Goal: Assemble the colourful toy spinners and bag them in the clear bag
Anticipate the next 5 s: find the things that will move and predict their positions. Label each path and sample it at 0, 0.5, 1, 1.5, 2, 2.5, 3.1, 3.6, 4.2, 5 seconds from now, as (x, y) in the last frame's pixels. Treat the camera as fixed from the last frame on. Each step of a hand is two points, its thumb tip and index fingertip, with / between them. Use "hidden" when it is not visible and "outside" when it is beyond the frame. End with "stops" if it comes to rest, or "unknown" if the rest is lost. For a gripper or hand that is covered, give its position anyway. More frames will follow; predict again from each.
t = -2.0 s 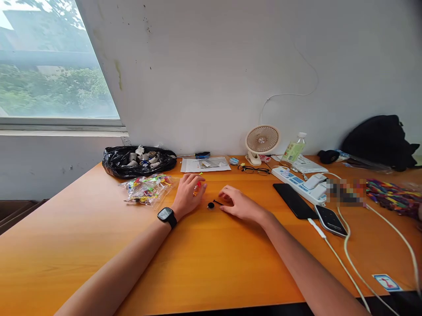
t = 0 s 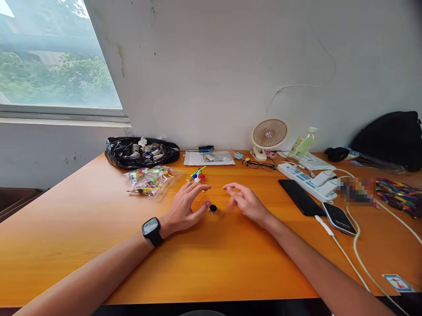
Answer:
green toy spinner: (199, 171) (199, 171) (200, 169) (210, 173) (227, 188) (220, 192) stops
white toy spinner: (197, 180) (197, 180) (202, 185) (206, 190) (211, 195) (210, 199) stops
red toy spinner: (202, 176) (202, 176) (206, 182) (211, 188) (217, 194) (225, 199) stops
small clear plastic bag: (216, 157) (216, 157) (216, 157) (217, 155) (231, 142) (226, 151) (206, 151) (204, 145) (204, 149) (215, 179)
left hand: (209, 201)/(213, 190) (199, 189)/(200, 179) (204, 176)/(203, 170) (210, 182)/(212, 177) (223, 209)/(227, 188) (187, 121)/(183, 131) (195, 156)/(196, 151) (191, 131)/(187, 138) (197, 127)/(191, 136) (207, 146)/(205, 152)
right hand: (229, 186)/(226, 192) (234, 182)/(233, 193) (228, 174)/(227, 172) (230, 156)/(228, 154) (244, 133)/(242, 132) (234, 134)/(232, 127) (219, 149)/(220, 146) (220, 150)/(218, 141) (210, 169)/(210, 134) (219, 145)/(209, 145)

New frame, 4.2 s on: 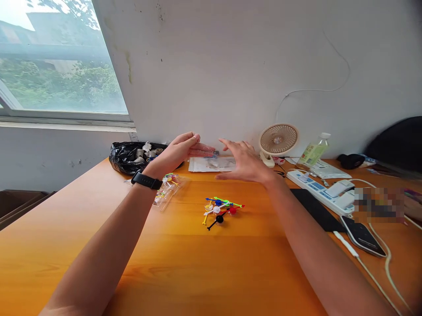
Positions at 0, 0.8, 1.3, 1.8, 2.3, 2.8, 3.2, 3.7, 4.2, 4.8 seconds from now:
small clear plastic bag: (212, 158) (226, 193) (226, 187) (216, 184) (225, 185) (228, 172) (222, 172) (220, 166) (219, 171) (219, 175)
left hand: (205, 134)/(198, 143) (216, 155)/(213, 161) (213, 156)/(215, 155) (212, 153)/(218, 147) (219, 152)/(221, 149) (212, 137)/(214, 136) (222, 177)/(221, 165) (217, 173)/(219, 164) (223, 176)/(227, 173) (229, 182)/(240, 172)
right hand: (217, 178)/(218, 141) (228, 153)/(217, 153) (226, 164)/(221, 161) (223, 168)/(219, 160) (228, 153)/(225, 155) (230, 148)/(237, 148) (230, 159)/(232, 153) (227, 168)/(233, 165) (230, 193)/(214, 176) (217, 204)/(201, 177)

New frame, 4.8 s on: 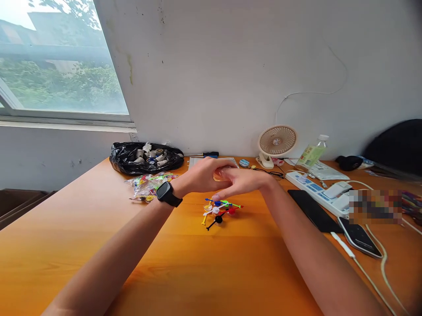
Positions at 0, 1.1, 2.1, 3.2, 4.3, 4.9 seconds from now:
green toy spinner: (226, 204) (226, 204) (226, 204) (226, 204) (234, 164) (222, 167)
small clear plastic bag: (218, 176) (213, 182) (214, 186) (211, 169) (204, 169) (208, 168)
left hand: (228, 183)/(239, 172) (218, 175)/(234, 181) (219, 186)/(230, 185) (198, 182)/(203, 172) (199, 182)/(200, 172) (207, 177)/(214, 176)
right hand: (215, 203)/(200, 177) (246, 228)/(195, 183) (252, 240)/(192, 197) (233, 176)/(229, 176) (238, 161)/(238, 164) (229, 161)/(224, 163)

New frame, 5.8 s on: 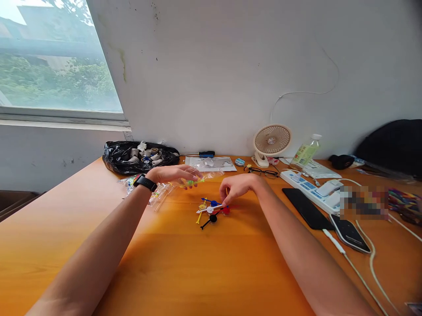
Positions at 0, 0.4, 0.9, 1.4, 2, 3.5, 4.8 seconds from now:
blue toy spinner: (214, 203) (213, 200) (225, 180) (225, 151) (209, 173) (196, 174) (190, 172)
white toy spinner: (210, 209) (210, 209) (210, 209) (210, 209) (210, 209) (232, 147) (198, 166)
small clear plastic bag: (199, 178) (197, 176) (195, 168) (196, 169) (202, 168) (197, 167) (191, 163)
left hand: (199, 180)/(202, 181) (197, 177)/(202, 178) (192, 174)/(198, 174) (194, 173)/(200, 175) (201, 169)/(208, 177) (196, 162)/(206, 170) (191, 157)/(201, 163)
right hand: (225, 209)/(226, 205) (224, 202)/(223, 200) (229, 174)/(229, 173) (237, 152)/(237, 150) (223, 163)/(219, 162) (239, 145)/(241, 146) (201, 214)/(196, 208)

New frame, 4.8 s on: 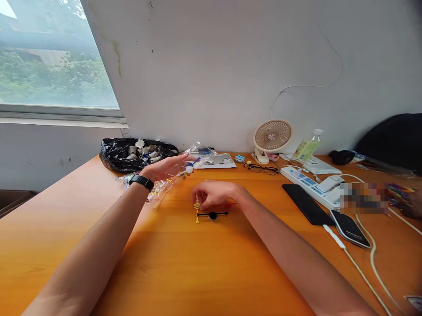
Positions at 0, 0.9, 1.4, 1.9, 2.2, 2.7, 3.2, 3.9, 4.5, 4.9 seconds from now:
blue toy spinner: (189, 169) (188, 169) (191, 168) (195, 166) (200, 166) (203, 165) (200, 173) (195, 169) (197, 169) (199, 171)
yellow toy spinner: (197, 205) (206, 193) (199, 191) (229, 142) (210, 157) (206, 171) (211, 175) (206, 172) (207, 170) (211, 174)
red toy spinner: (228, 205) (228, 205) (228, 205) (228, 205) (228, 205) (228, 205) (228, 205) (228, 205) (228, 207) (228, 187)
small clear plastic bag: (190, 160) (193, 161) (196, 156) (202, 161) (206, 163) (204, 169) (208, 173) (201, 165) (201, 167) (205, 170)
left hand: (190, 153)/(199, 160) (188, 156)/(196, 161) (192, 159)/(196, 154) (199, 159)/(204, 160) (204, 163)/(210, 161) (206, 167)/(213, 162) (209, 184)/(209, 179) (210, 177)/(203, 174) (212, 179)/(208, 168) (214, 180)/(209, 172)
right hand: (201, 211)/(195, 205) (222, 179)/(220, 178) (199, 197)/(201, 196) (230, 132)/(230, 140) (215, 146)/(213, 153) (213, 160)/(214, 161) (218, 156)/(213, 152) (221, 208)/(222, 204) (232, 212)/(228, 207) (230, 198)/(227, 194)

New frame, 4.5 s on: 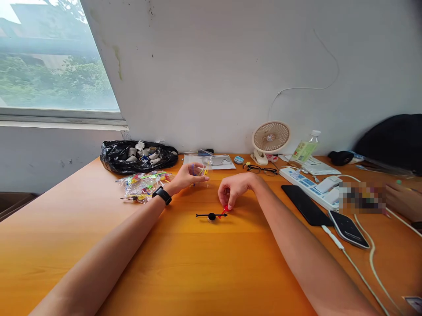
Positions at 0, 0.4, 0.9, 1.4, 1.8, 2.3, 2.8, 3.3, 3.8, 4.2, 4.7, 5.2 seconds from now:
black spinner arrow: (212, 216) (212, 216) (212, 216) (212, 216) (212, 216) (212, 216) (212, 216) (212, 216) (211, 216) (201, 193) (200, 165) (198, 181)
black round spinner base: (212, 218) (212, 218) (212, 218) (212, 218) (212, 218) (212, 218) (212, 218) (212, 218) (211, 218) (200, 193) (200, 164) (198, 181)
blue toy spinner: (196, 170) (198, 172) (199, 174) (201, 175) (203, 178) (203, 179) (204, 182) (204, 184) (199, 183) (196, 184) (197, 182) (194, 185)
yellow toy spinner: (206, 172) (209, 175) (213, 175) (216, 177) (217, 179) (218, 180) (218, 180) (216, 185) (214, 175) (212, 178) (210, 181) (207, 180)
red toy spinner: (226, 208) (227, 188) (218, 151) (208, 175) (210, 180) (211, 181) (211, 181) (211, 183) (206, 180) (205, 180) stops
small clear plastic bag: (200, 169) (204, 172) (206, 173) (208, 174) (210, 176) (211, 178) (211, 177) (210, 177) (205, 171) (198, 174) (203, 177) (201, 177)
left hand: (211, 180)/(207, 170) (213, 182)/(208, 173) (217, 182)/(212, 175) (217, 186)/(212, 178) (215, 188)/(215, 174) (215, 191)/(216, 180) (217, 185)/(218, 175) (207, 156)/(205, 156) (200, 155)/(203, 155) (193, 157)/(204, 158) (198, 157)/(207, 157) (203, 165)/(204, 165)
right hand: (231, 213)/(226, 208) (229, 199)/(226, 195) (219, 147)/(219, 152) (210, 163)/(210, 171) (224, 172)/(221, 175) (228, 169)/(223, 175) (221, 161)/(218, 164) (222, 157)/(219, 157) (203, 216)/(197, 211) (196, 184)/(194, 183) (199, 157)/(199, 160) (205, 166)/(209, 165)

